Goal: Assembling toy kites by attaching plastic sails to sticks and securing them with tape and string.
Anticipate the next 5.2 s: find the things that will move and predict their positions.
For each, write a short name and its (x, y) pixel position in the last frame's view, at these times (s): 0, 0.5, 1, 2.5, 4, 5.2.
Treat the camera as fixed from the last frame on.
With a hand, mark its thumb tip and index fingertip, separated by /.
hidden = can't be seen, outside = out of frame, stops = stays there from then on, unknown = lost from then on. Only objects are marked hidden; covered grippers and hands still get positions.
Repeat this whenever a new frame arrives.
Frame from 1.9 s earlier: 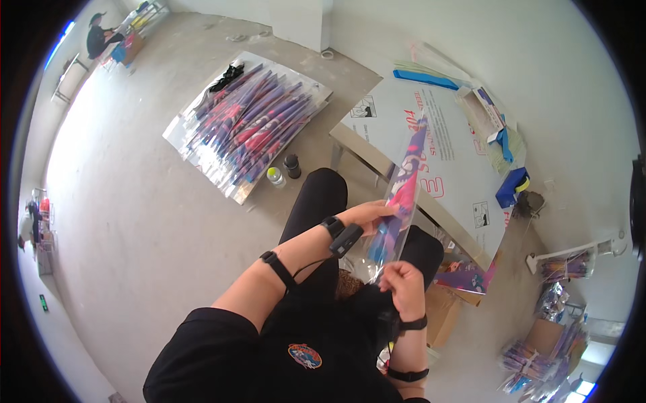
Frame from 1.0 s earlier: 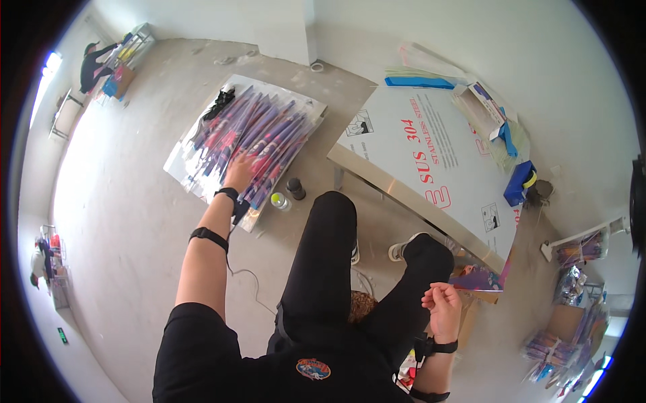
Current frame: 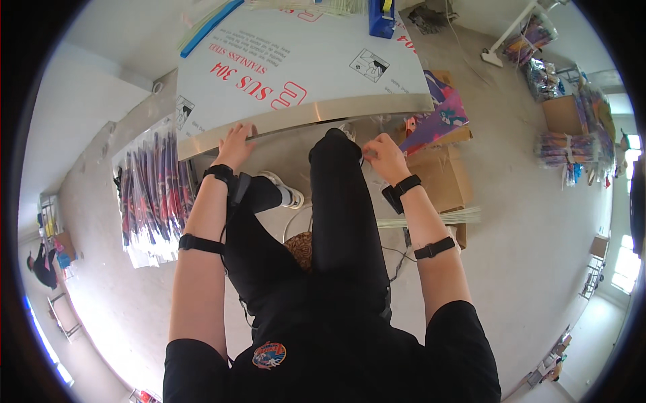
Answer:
purple princess kite sail: (437, 113) (437, 113) (435, 116) (433, 111) (389, 116) (366, 116)
left hand: (254, 149)/(252, 128) (253, 151)/(250, 128) (251, 148)/(249, 130) (278, 110)/(274, 96) (58, 230)/(55, 220) (315, 112)/(311, 99)
right hand: (369, 157)/(366, 149) (384, 157)/(385, 151) (401, 155)/(401, 154) (492, 140)/(481, 130) (362, 126)/(320, 109) (423, 183)/(421, 162)

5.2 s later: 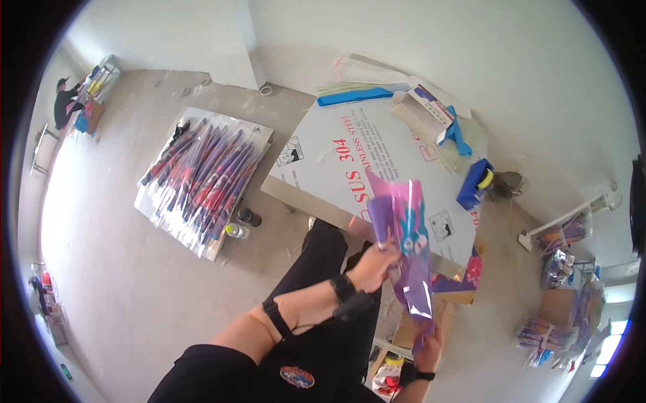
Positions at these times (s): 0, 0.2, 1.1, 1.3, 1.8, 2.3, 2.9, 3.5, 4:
purple princess kite sail: (406, 247) (397, 255) (386, 232) (388, 226) (381, 203) (397, 257) (395, 342) (393, 282) (381, 292)
left hand: (399, 253)/(401, 240) (396, 264)/(398, 255) (388, 237)/(389, 233) (378, 221)/(381, 217) (385, 220)/(392, 209) (319, 196)/(357, 201) (370, 249)/(374, 252) (393, 209)/(388, 198) (410, 290)/(395, 273)
right hand: (427, 332)/(433, 317) (418, 336)/(420, 327) (422, 312)/(421, 307) (430, 309)/(434, 300) (390, 252)/(408, 229) (399, 314)/(403, 310) (402, 389)/(407, 386) (462, 314)/(472, 299) (437, 272)/(446, 259)

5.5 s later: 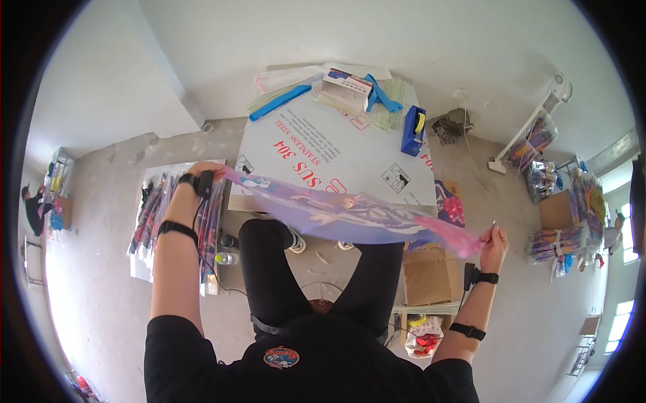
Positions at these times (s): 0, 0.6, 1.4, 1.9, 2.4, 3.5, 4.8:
purple princess kite sail: (343, 216) (338, 177) (347, 173) (331, 182) (323, 179) (319, 185) (320, 184)
left hand: (219, 162)/(220, 166) (282, 113)/(278, 104) (316, 152)/(322, 148) (315, 217)/(313, 190) (322, 202)/(326, 190) (320, 194)/(320, 180) unknown
right hand: (497, 227)/(493, 232) (420, 250)/(417, 254) (323, 266)/(327, 265) (341, 254)/(342, 253) (336, 216)/(338, 198) (362, 202)/(372, 188) (366, 188)/(379, 176)

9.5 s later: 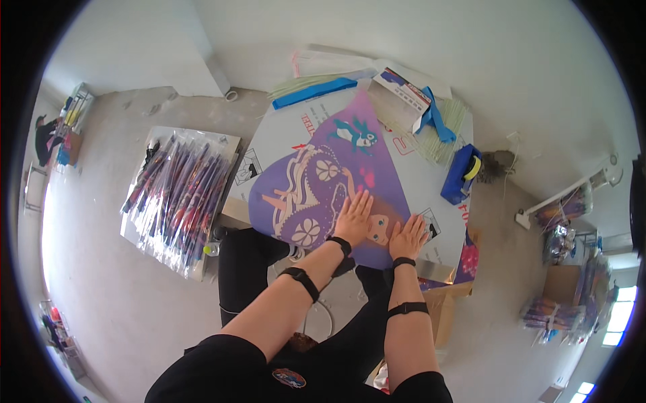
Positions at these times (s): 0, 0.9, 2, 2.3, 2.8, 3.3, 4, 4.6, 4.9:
thin white kite stick: hidden hidden (285, 97) (276, 95) (284, 87) (259, 92) (279, 91) (281, 119) (340, 185)
left hand: (364, 217)/(364, 196) (272, 184)/(266, 167) (269, 114)/(265, 113) (248, 107)/(245, 111) (248, 99)/(237, 99) (225, 97)/(217, 99) (248, 123)/(244, 112) (245, 160)/(244, 161) (298, 231)/(297, 232)
right hand: (399, 225)/(416, 215) (402, 223)/(419, 213) (376, 188)/(376, 180) (375, 189)/(375, 181) (372, 191)/(371, 185) (372, 190)/(370, 186) (372, 188)/(370, 185) (368, 186)/(367, 182) (367, 181)/(360, 176)

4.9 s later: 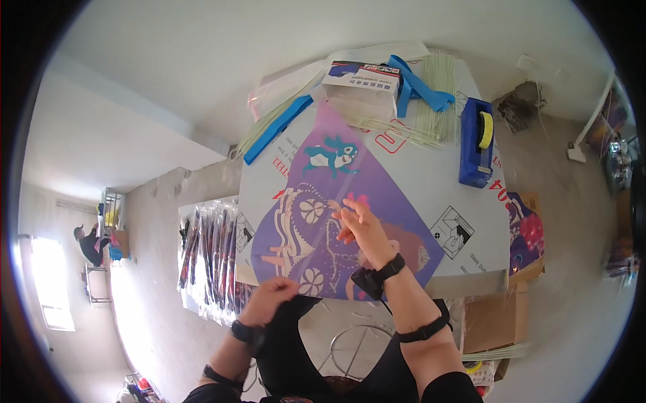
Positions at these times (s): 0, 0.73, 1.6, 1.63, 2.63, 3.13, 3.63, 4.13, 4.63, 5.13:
thin white kite stick: (328, 222) (394, 193) (400, 190) (401, 191) (413, 211) (403, 217) (400, 220) (362, 243) (355, 254) (360, 257)
small clear plastic stick connector: hidden hidden (350, 124) (343, 130) (334, 235) (335, 240) (335, 239) (339, 244) (350, 255) (361, 257)
left hand: (293, 289)/(296, 288) (377, 113)/(381, 103) (350, 126)/(348, 123) (342, 134)/(340, 131) (331, 240)/(330, 234) (334, 244)/(332, 239) (331, 243)/(330, 238) (335, 247)/(336, 241) (345, 257)/(345, 252) (356, 260)/(358, 254)
right hand: (348, 210)/(344, 205) (387, 201)/(379, 202) (391, 198)/(384, 200) (391, 197)/(385, 199) (440, 198)/(430, 198) (437, 201)/(428, 201) (432, 206)/(424, 206) (339, 260)/(339, 266) (378, 256)/(377, 253) (373, 259)/(372, 257)

